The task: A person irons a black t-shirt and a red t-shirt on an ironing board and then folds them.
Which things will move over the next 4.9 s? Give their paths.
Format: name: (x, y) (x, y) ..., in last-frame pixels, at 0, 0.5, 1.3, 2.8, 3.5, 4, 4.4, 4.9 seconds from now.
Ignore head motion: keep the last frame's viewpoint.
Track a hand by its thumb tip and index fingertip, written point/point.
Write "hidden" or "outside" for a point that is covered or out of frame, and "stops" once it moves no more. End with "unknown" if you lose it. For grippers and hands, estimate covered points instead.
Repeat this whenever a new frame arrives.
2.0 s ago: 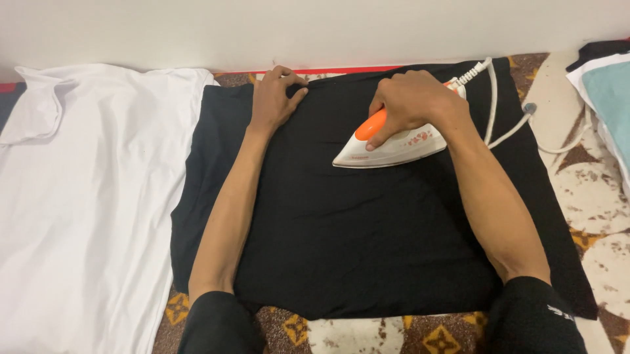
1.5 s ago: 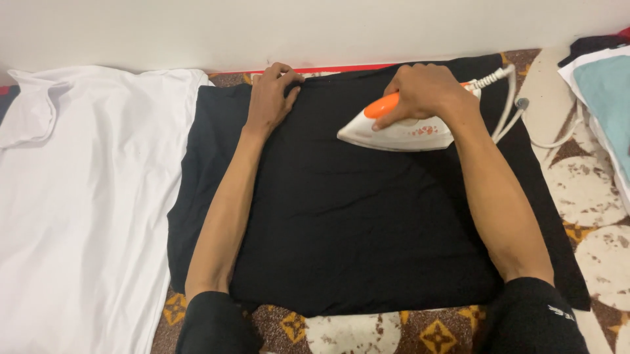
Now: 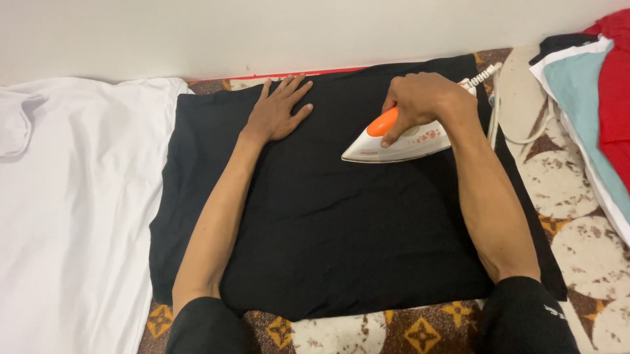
white and orange iron: (409, 132) (385, 123) (352, 136) (469, 134) (475, 93) (480, 144) (483, 168) (392, 104)
left hand: (312, 105)/(311, 85) (301, 98)/(306, 83) (248, 88)/(242, 88) stops
right hand: (389, 147)/(394, 130) (347, 120)/(366, 105) (318, 144)/(336, 119) (445, 134)/(465, 116) (439, 72)/(472, 59) (462, 157)/(468, 131) (452, 170)/(472, 150) (358, 106)/(378, 80)

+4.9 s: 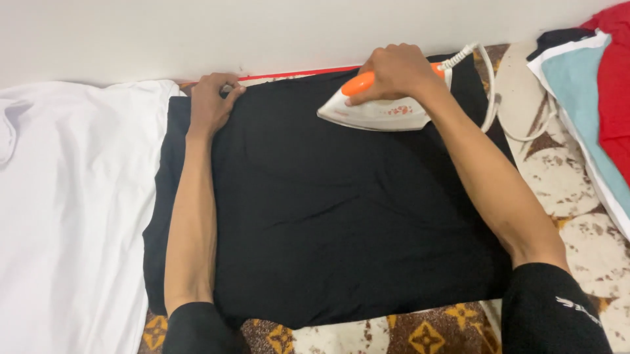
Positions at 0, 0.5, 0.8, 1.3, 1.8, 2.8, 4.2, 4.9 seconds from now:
white and orange iron: (386, 103) (340, 101) (374, 107) (441, 207) (428, 113) (514, 182) (493, 158) (485, 157)
black t-shirt: (340, 199) (339, 195) (340, 194) (336, 190) (341, 189) (332, 190) (363, 210) (349, 201)
left hand: (242, 90)/(237, 90) (239, 88)/(235, 88) (241, 89)/(237, 87) (242, 87)/(238, 85) (243, 87)/(239, 87) (242, 87)/(238, 85) (393, 237)/(402, 221) (518, 284)/(519, 278)
right hand: (352, 106)/(371, 80) (303, 97)/(334, 82) (339, 104)/(368, 86) (423, 238)/(415, 200) (392, 103)/(424, 90) (494, 196)/(495, 170) (457, 161)/(480, 132) (454, 156)/(477, 130)

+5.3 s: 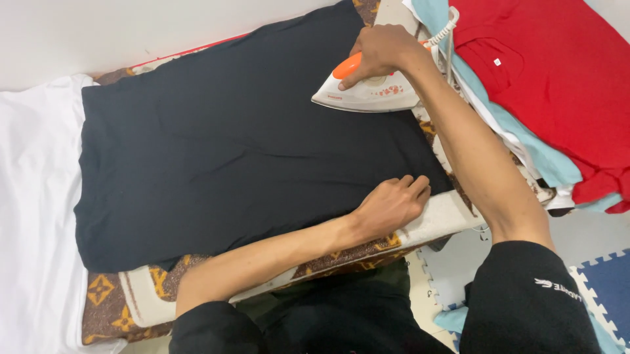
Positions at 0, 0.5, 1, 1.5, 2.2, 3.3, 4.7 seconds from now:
white and orange iron: (372, 86) (376, 93) (386, 109) (422, 163) (413, 168) (372, 150) (302, 146)
black t-shirt: (254, 143) (258, 141) (257, 139) (254, 139) (256, 140) (269, 138) (263, 146)
left hand: (413, 194)/(417, 188) (398, 224)/(418, 206) (323, 228)/(332, 210) (314, 228)/(316, 214) (269, 253)/(284, 235) (169, 266)/(167, 255) (167, 259)/(165, 257)
right hand: (344, 90)/(362, 65) (349, 101)/(363, 72) (359, 120)/(374, 89) (398, 175)/(404, 155) (378, 167)/(402, 154) (334, 144)/(356, 125) (262, 140)/(285, 120)

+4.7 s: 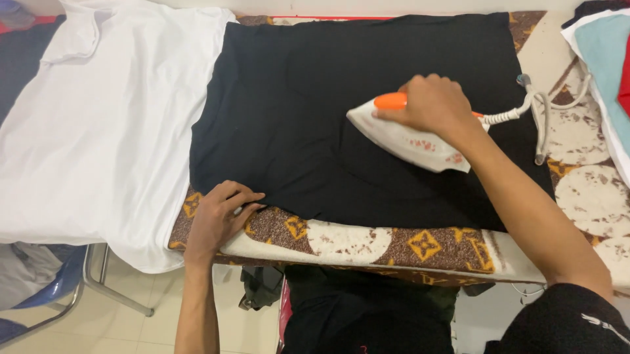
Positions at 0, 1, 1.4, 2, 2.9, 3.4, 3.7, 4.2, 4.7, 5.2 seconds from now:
white and orange iron: (413, 134) (372, 112) (362, 99) (340, 73) (332, 60) (299, 57) (280, 47) (281, 41) (291, 38) (314, 54)
black t-shirt: (364, 123) (368, 131) (368, 129) (370, 125) (374, 128) stops
left hand: (261, 199)/(259, 196) (256, 206)/(261, 196) (256, 205)/(259, 195) (261, 204)/(263, 196) (209, 63)/(207, 69) (205, 71)/(202, 75) stops
right hand: (378, 116)/(402, 103) (339, 105)/(360, 88) (326, 73)/(358, 68) (308, 65)/(339, 52) (298, 51)/(323, 34) (265, 55)/(290, 32) (245, 40)/(263, 18) (240, 30)/(269, 10) (251, 24)/(282, 7) (279, 44)/(309, 31)

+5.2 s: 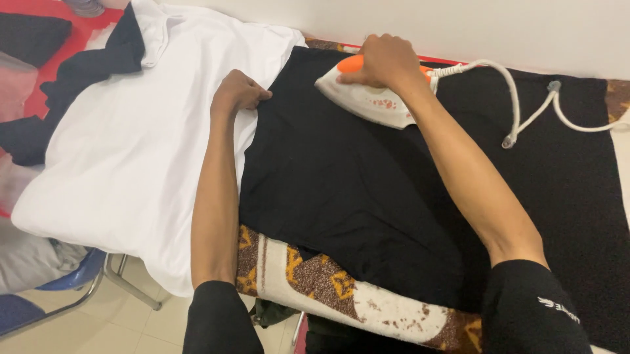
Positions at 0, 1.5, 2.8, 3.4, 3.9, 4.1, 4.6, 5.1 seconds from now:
white and orange iron: (376, 94) (342, 107) (333, 102) (326, 94) (338, 81) (336, 83) (341, 109) (335, 118)
left hand: (267, 97)/(261, 102) (251, 135)/(245, 124) (250, 138)/(246, 125) (249, 139)/(243, 125) (251, 139)/(246, 125) (251, 139)/(247, 125) (250, 142)/(246, 128) (253, 147)/(234, 157)
right hand: (341, 81)/(375, 71) (306, 109)/(327, 78) (294, 90)/(328, 75) (286, 85)/(319, 68) (298, 61)/(322, 42) (303, 84)/(322, 57) (313, 122)/(324, 95) (299, 119)/(319, 89)

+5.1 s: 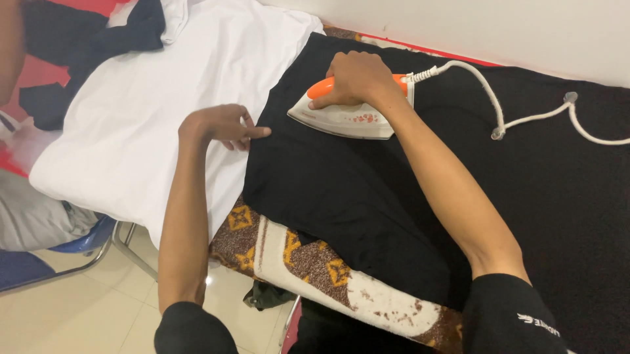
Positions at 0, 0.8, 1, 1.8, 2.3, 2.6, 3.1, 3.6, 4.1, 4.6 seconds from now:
white and orange iron: (350, 110) (333, 144) (332, 133) (309, 133) (328, 110) (346, 97) (344, 99) (387, 167) (425, 155) (474, 198)
left hand: (267, 133)/(247, 142) (243, 184)/(239, 183) (246, 183)/(241, 181) (243, 186)/(233, 176) stops
right hand: (314, 108)/(337, 80) (301, 153)/(314, 131) (290, 124)/(314, 108) (270, 139)/(293, 116) (301, 118)/(311, 86) (311, 80)/(345, 66) (310, 92)/(342, 76) (354, 179)/(372, 157) (388, 145)/(418, 128) (435, 190)/(466, 169)

